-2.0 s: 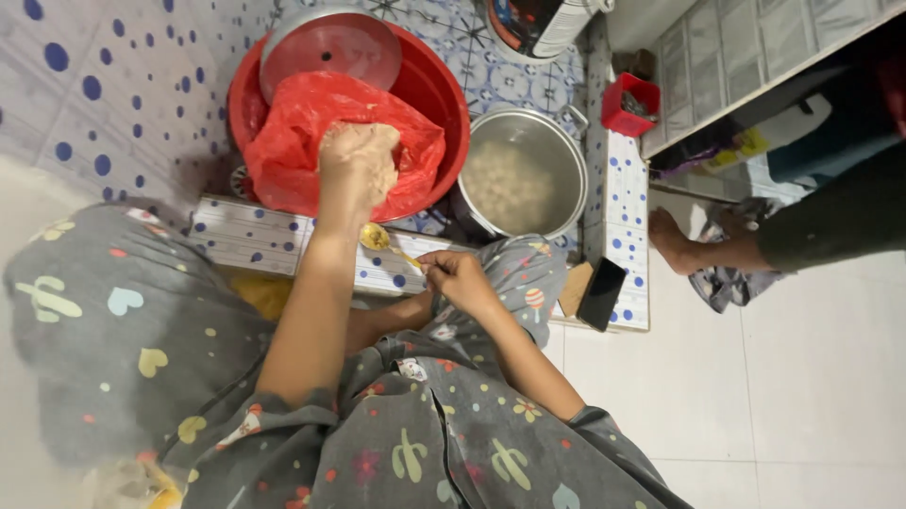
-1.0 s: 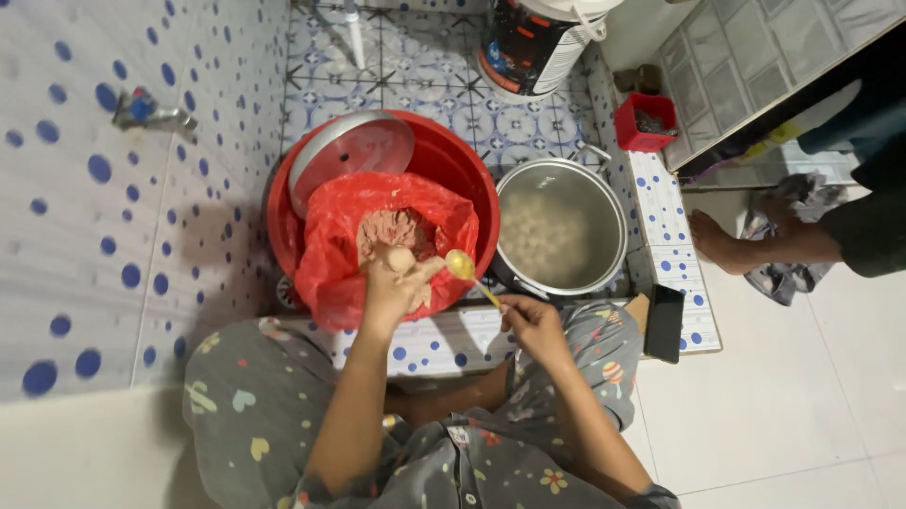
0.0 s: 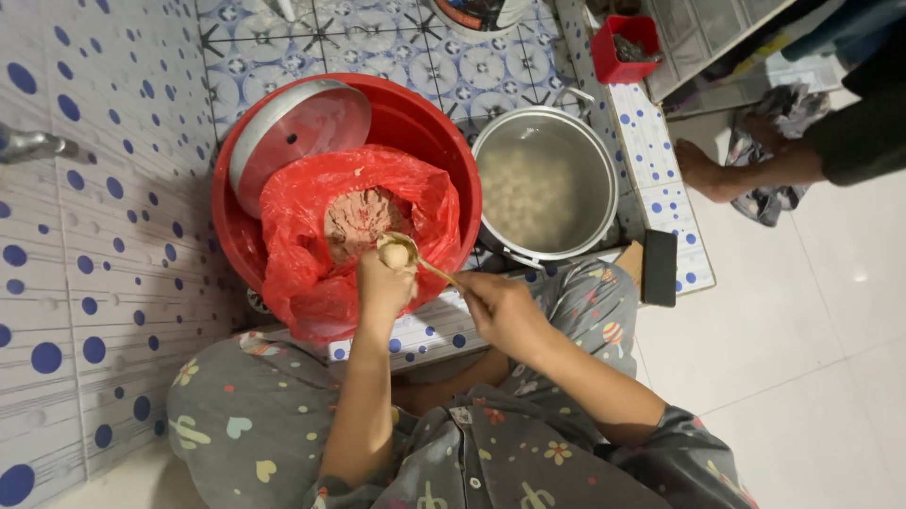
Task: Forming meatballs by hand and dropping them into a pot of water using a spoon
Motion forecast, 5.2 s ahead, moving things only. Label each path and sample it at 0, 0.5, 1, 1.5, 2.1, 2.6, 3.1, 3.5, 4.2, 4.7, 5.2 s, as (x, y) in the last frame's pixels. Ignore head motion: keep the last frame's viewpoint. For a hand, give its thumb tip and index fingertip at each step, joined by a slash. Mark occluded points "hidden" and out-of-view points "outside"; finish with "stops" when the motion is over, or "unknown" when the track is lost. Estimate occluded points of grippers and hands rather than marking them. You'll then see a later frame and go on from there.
gold spoon: (420, 262) (535, 227) (470, 255) (449, 293) (477, 263) (478, 258) (478, 259) (478, 251) (424, 264) (518, 250) (566, 234)
handful of meat paste: (396, 276) (391, 262) (403, 266) (398, 255) (397, 261) (395, 262) (396, 267) (399, 259) (406, 275) (404, 265) (403, 265)
pale meatball: (395, 254) (518, 215) hidden hidden hidden hidden hidden hidden hidden hidden hidden
pale meatball: hidden hidden hidden hidden hidden (393, 250) (386, 257) (391, 257) (400, 257) (504, 235) hidden
left hand: (422, 272)/(415, 271) (410, 255)/(404, 266) (416, 236)/(402, 250) (416, 237)/(408, 231) (410, 240)/(412, 243) (444, 256)/(413, 251) (424, 254)/(409, 266) (415, 245)/(413, 240) (418, 270)/(418, 269) (419, 259)/(413, 260) (428, 258)/(417, 262)
right hand: (457, 287)/(443, 280) (559, 248)/(551, 239) (514, 290)/(501, 278) (495, 301)/(484, 295) (515, 291)/(507, 282) (516, 288)/(507, 280) (519, 289)/(510, 280) (521, 287)/(512, 276) (464, 289)/(447, 282) (561, 274)/(553, 269) (591, 250)/(585, 247)

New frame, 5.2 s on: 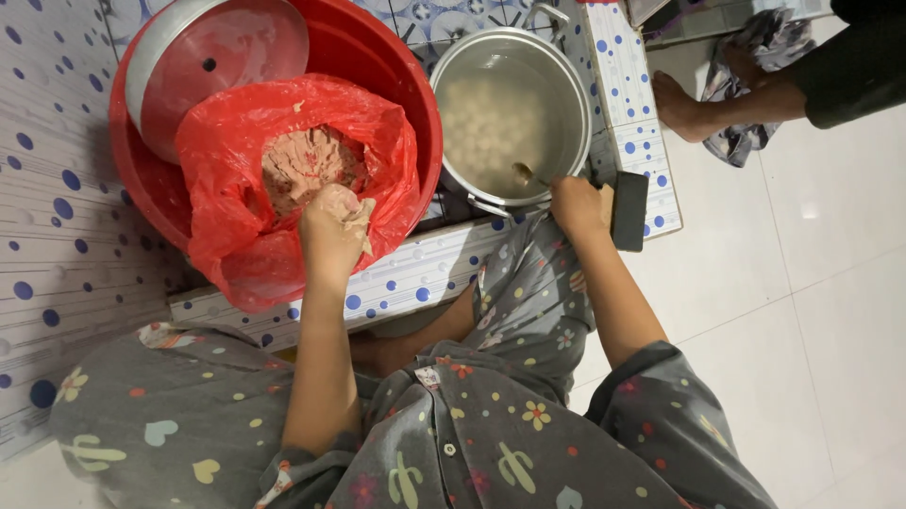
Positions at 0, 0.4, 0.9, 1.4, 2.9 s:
gold spoon: (532, 175) (513, 171) (493, 134) (405, 230) (335, 218)
handful of meat paste: (347, 213) (348, 211) (343, 210) (350, 196) (295, 173)
left hand: (376, 205)/(363, 211) (370, 200)/(356, 207) (372, 195)/(347, 195) (395, 199)/(390, 200) (287, 149)/(292, 140)
right hand: (558, 192)/(551, 190) (540, 181)/(537, 178) (514, 176)/(508, 168) (433, 238)/(422, 238) (406, 239)/(385, 233)

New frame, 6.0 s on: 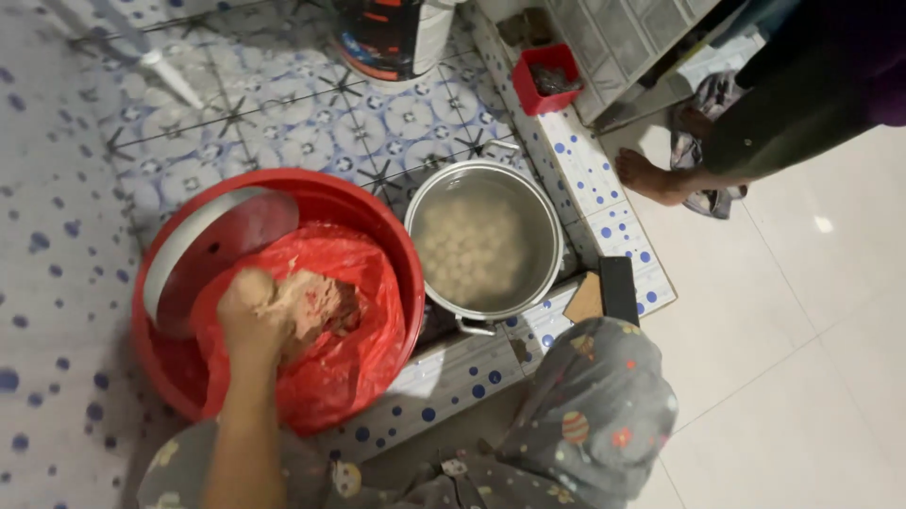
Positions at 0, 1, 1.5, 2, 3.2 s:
gold spoon: hidden (343, 365) (337, 372) (293, 400) (373, 312)
handful of meat paste: (286, 300) (293, 398) (291, 391) (301, 395) (296, 355)
left hand: (285, 294)/(275, 292) (336, 386)/(319, 366) (317, 364)/(320, 373) (337, 378)/(325, 379) (323, 334)/(310, 345)

